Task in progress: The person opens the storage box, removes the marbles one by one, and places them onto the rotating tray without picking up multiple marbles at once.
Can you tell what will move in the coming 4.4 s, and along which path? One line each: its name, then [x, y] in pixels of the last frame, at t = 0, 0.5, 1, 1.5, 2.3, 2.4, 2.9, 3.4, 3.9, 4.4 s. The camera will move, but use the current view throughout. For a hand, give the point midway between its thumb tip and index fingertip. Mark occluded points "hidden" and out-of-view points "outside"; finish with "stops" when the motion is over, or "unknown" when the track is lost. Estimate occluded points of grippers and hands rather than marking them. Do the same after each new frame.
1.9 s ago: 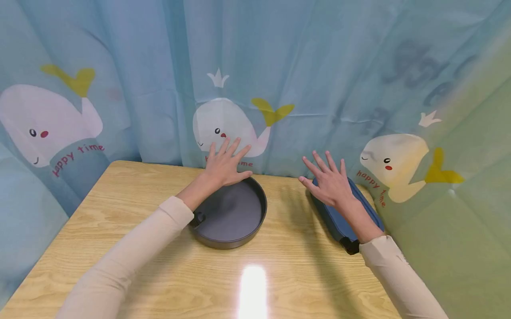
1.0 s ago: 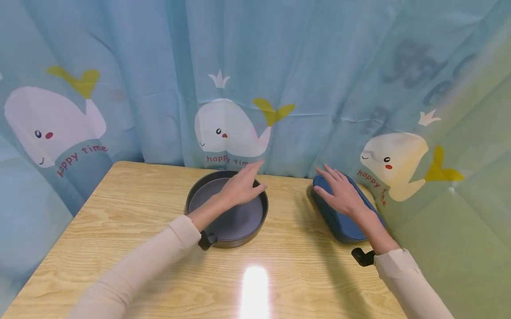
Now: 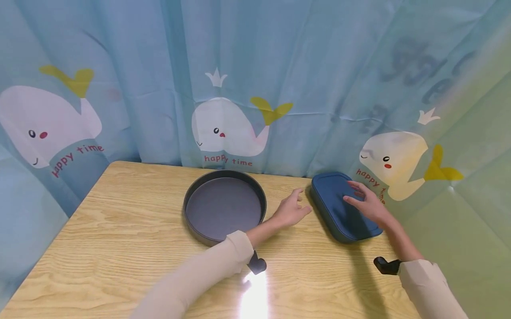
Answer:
blue storage box: [342, 216] [342, 216] [343, 215] [342, 218] [341, 218] [340, 218] [336, 216] [326, 216] [320, 217] [315, 221]
blue box lid: [347, 206] [347, 206] [347, 205] [345, 207] [342, 208] [342, 208] [337, 206] [327, 205] [320, 207] [315, 211]
left hand: [308, 197] [315, 204] [323, 206] [324, 205] [321, 207] [320, 207] [314, 204] [304, 204] [296, 206] [289, 212]
right hand: [347, 190] [364, 193] [364, 199] [361, 204] [359, 207] [359, 207] [355, 205] [346, 204] [340, 205] [334, 208]

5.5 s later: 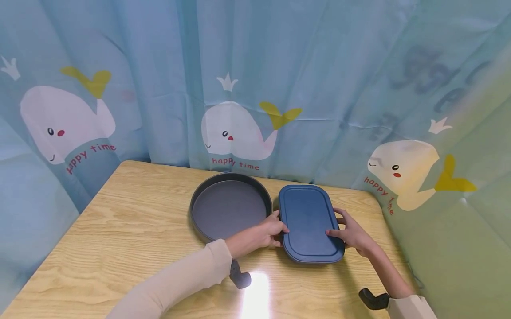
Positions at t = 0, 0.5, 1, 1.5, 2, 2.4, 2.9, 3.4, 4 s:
left hand: [284, 222] [287, 222] [286, 222] [289, 232] [287, 241] stops
right hand: [330, 221] [330, 224] [330, 225] [330, 225] [331, 225] [328, 229] [303, 247] [304, 261] [304, 262]

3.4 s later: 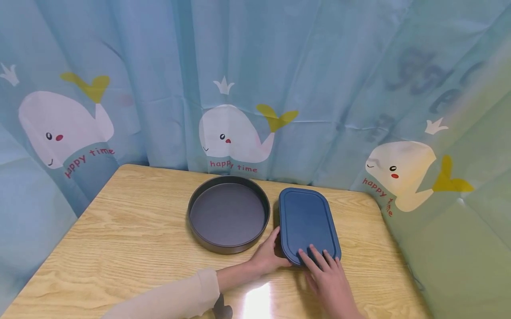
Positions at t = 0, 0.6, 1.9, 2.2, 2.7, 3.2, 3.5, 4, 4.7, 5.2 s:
blue box lid: [308, 226] [308, 226] [316, 220] [321, 216] [339, 211] [357, 212] [364, 220] [364, 223] [364, 223] [363, 228]
right hand: [302, 263] [302, 265] [316, 255] [330, 247] [355, 238] [379, 233] [389, 238] [391, 240] [398, 245] [382, 248]

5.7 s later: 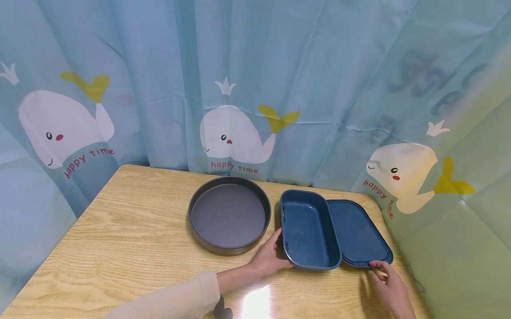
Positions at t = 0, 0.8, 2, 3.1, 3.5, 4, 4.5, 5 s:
left hand: [287, 247] [285, 247] [255, 246] [221, 244] stops
right hand: [370, 268] [363, 272] [336, 236] [325, 219] [316, 207] [303, 201] [297, 203] [292, 208]

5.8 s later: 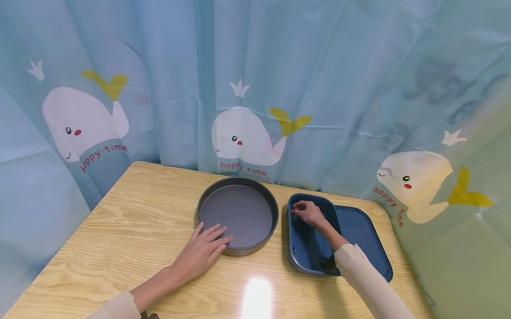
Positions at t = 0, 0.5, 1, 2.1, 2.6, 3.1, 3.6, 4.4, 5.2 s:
dark glass marble: [292, 212] [292, 211] [292, 209] [289, 197] [265, 200] [257, 203] [251, 205] [247, 207] [244, 206]
right hand: [292, 211] [292, 211] [293, 211] [288, 197] [264, 200] [254, 201] [248, 205] stops

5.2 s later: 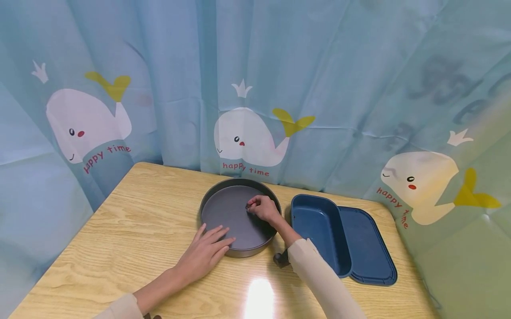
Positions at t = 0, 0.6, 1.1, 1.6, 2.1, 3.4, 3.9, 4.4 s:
dark glass marble: [248, 208] [230, 211] [230, 211] [230, 211] [230, 211] hidden hidden hidden
right hand: [248, 209] [248, 208] [252, 200] [275, 193] [300, 200] [297, 216] stops

